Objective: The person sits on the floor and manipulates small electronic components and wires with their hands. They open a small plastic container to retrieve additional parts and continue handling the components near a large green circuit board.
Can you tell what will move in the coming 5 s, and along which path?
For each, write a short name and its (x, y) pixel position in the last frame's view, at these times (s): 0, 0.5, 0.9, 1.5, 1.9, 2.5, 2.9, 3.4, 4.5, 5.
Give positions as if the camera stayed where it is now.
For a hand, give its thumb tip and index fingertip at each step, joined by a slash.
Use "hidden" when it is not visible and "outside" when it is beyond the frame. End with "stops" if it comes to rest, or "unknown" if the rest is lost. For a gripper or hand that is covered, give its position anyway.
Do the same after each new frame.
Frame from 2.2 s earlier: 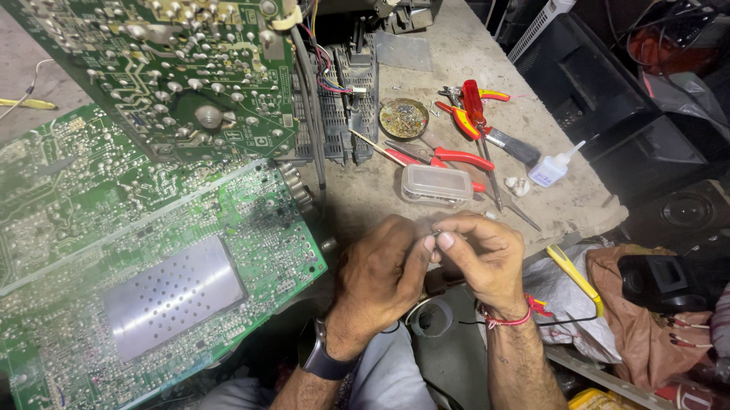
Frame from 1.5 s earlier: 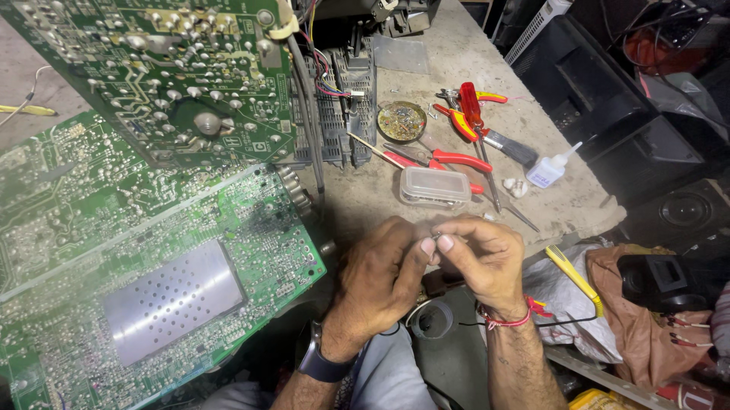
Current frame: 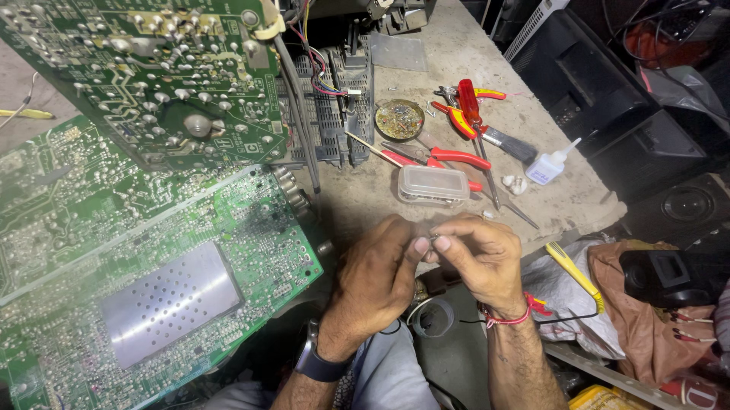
tiny electronic component with wire leads: (431, 237) (436, 235) (475, 223) (554, 195) (548, 189) hidden hidden hidden hidden hidden
left hand: (426, 238)/(423, 240) (431, 239)/(417, 243) (435, 234)/(427, 233) (436, 231)/(427, 235) (427, 224)/(419, 228) (400, 221)/(390, 182) (373, 238)/(371, 218) (385, 234)/(391, 227) (393, 222)/(394, 229) (395, 226)/(395, 235)
right hand: (439, 238)/(435, 234) (443, 237)/(440, 235) (484, 226)/(481, 223) (561, 199)/(556, 195) (557, 198)/(553, 192) (462, 213)/(475, 142) (457, 203)/(477, 164) (466, 179)/(473, 163) (421, 236)/(421, 226) (418, 242)/(419, 230)

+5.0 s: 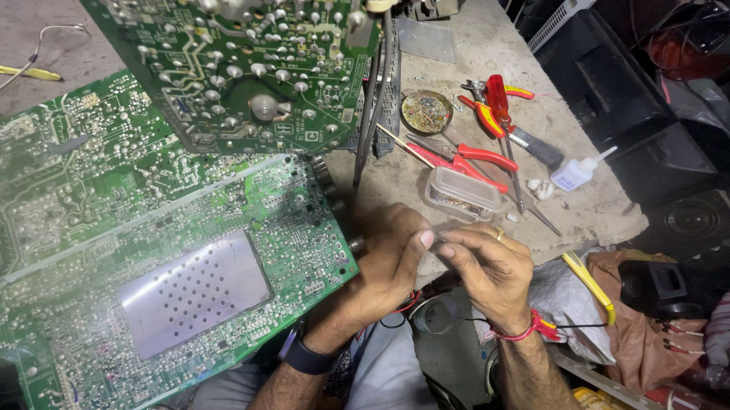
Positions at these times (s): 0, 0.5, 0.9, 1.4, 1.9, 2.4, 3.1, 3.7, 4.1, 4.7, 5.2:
right hand: (444, 246)/(446, 233) (441, 246)/(443, 235) (438, 247)/(443, 238) (436, 248)/(442, 239) (436, 249)/(443, 238) (437, 250)/(443, 242) (439, 249)/(442, 243) stops

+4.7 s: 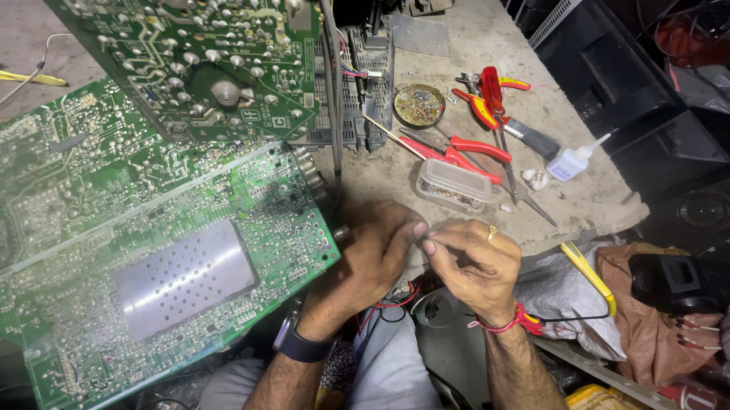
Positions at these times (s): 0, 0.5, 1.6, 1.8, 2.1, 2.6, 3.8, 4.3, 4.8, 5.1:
clear plastic parts box with hinged lid: (454, 186) (454, 186) (454, 186) (460, 184) (467, 188) (451, 200) (432, 196) (429, 199) (426, 195) (424, 195)
tiny electronic component with wire leads: (428, 236) (429, 236) (486, 200) (493, 211) hidden hidden hidden hidden hidden hidden
left hand: (421, 223)/(413, 226) (422, 223)/(412, 228) (423, 209)/(408, 174) (433, 204)/(420, 139) (450, 204)/(428, 130) (446, 231)/(433, 166) (416, 229)/(404, 166) (414, 236)/(399, 169) stops
right hand: (427, 243)/(434, 236) (429, 243)/(434, 238) (493, 202)/(495, 202) (502, 216)/(504, 217) (519, 194)/(516, 191) (509, 172)/(509, 173) (480, 232)/(446, 213) (474, 226)/(445, 205) (445, 234)/(411, 216) (453, 232)/(421, 214)

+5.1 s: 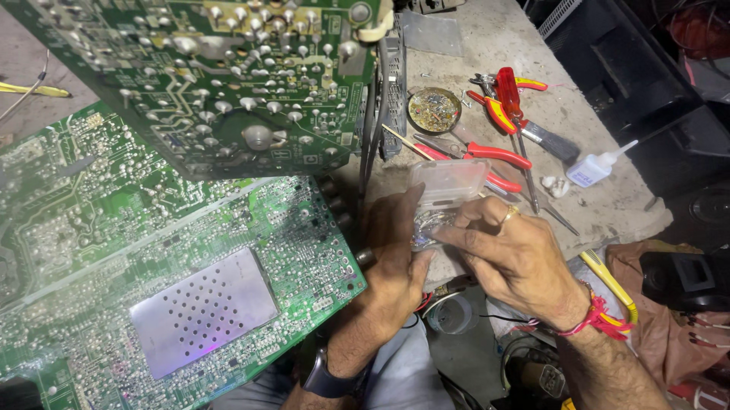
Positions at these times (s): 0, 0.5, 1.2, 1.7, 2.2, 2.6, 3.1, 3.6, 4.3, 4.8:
clear plastic parts box with hinged lid: (443, 213) (445, 215) (451, 212) (451, 214) (451, 210) (456, 212) (458, 210) (457, 212) (455, 208) (447, 209)
left hand: (431, 253)/(414, 186) (432, 256)/(414, 188) (438, 250)/(422, 181) (434, 249)/(417, 183) (435, 251)/(420, 185) (441, 252)/(423, 188) (441, 251)/(429, 184) (441, 251)/(429, 184) (440, 252)/(429, 184) (436, 249)/(421, 186)
right hand: (472, 252)/(439, 234) (490, 240)/(455, 224) (501, 239)/(475, 227) (502, 233)/(475, 220) (492, 232)/(463, 217) (513, 236)/(487, 219) (526, 240)/(500, 226) (509, 234)/(486, 223) (483, 254)/(452, 240) (481, 242)/(452, 228)

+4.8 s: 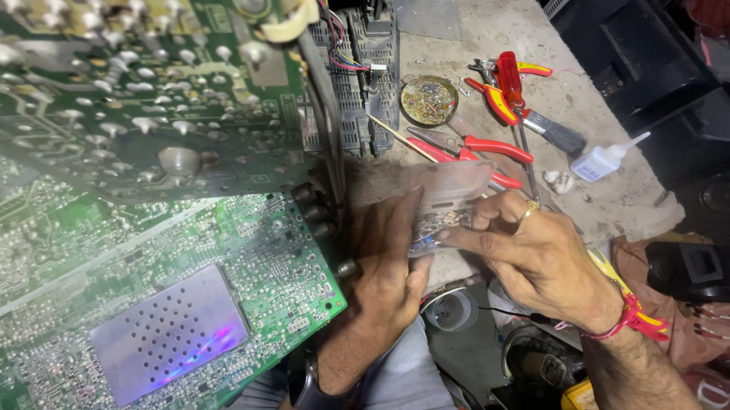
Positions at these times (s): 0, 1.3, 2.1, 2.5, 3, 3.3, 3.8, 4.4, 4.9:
left hand: (431, 257)/(413, 188) (430, 265)/(409, 194) (430, 262)/(409, 189) (438, 259)/(417, 189) (434, 262)/(416, 187) (433, 263)/(419, 192) (437, 261)/(419, 187) (437, 265)/(421, 188) (444, 264)/(422, 188)
right hand: (480, 248)/(448, 235) (469, 246)/(433, 231) (501, 199)/(528, 144) (471, 220)/(504, 159) (482, 219)/(514, 151) (495, 223)/(494, 163) (480, 247)/(459, 226) (476, 251)/(450, 232) (490, 245)/(461, 224)

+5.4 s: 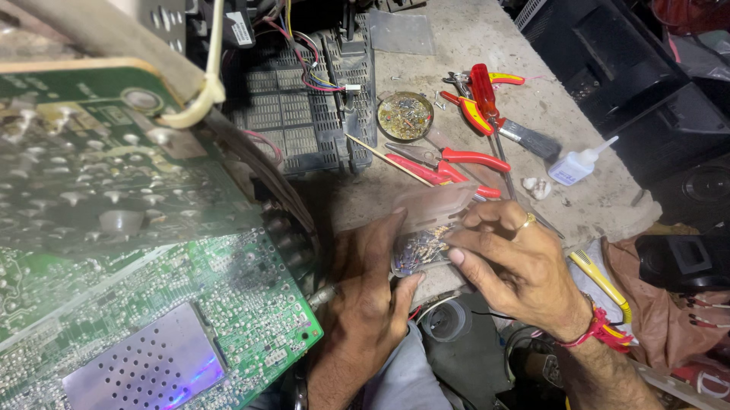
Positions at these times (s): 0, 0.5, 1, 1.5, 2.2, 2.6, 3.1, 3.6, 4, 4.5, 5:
right hand: (454, 254)/(452, 238) (451, 263)/(422, 246) (469, 251)/(439, 236) (467, 256)/(434, 234) (458, 251)/(434, 234) (465, 254)/(435, 234) (454, 247)/(425, 233) (460, 254)/(432, 233) (468, 249)/(438, 232) (467, 257)/(440, 241) (447, 261)/(447, 245)

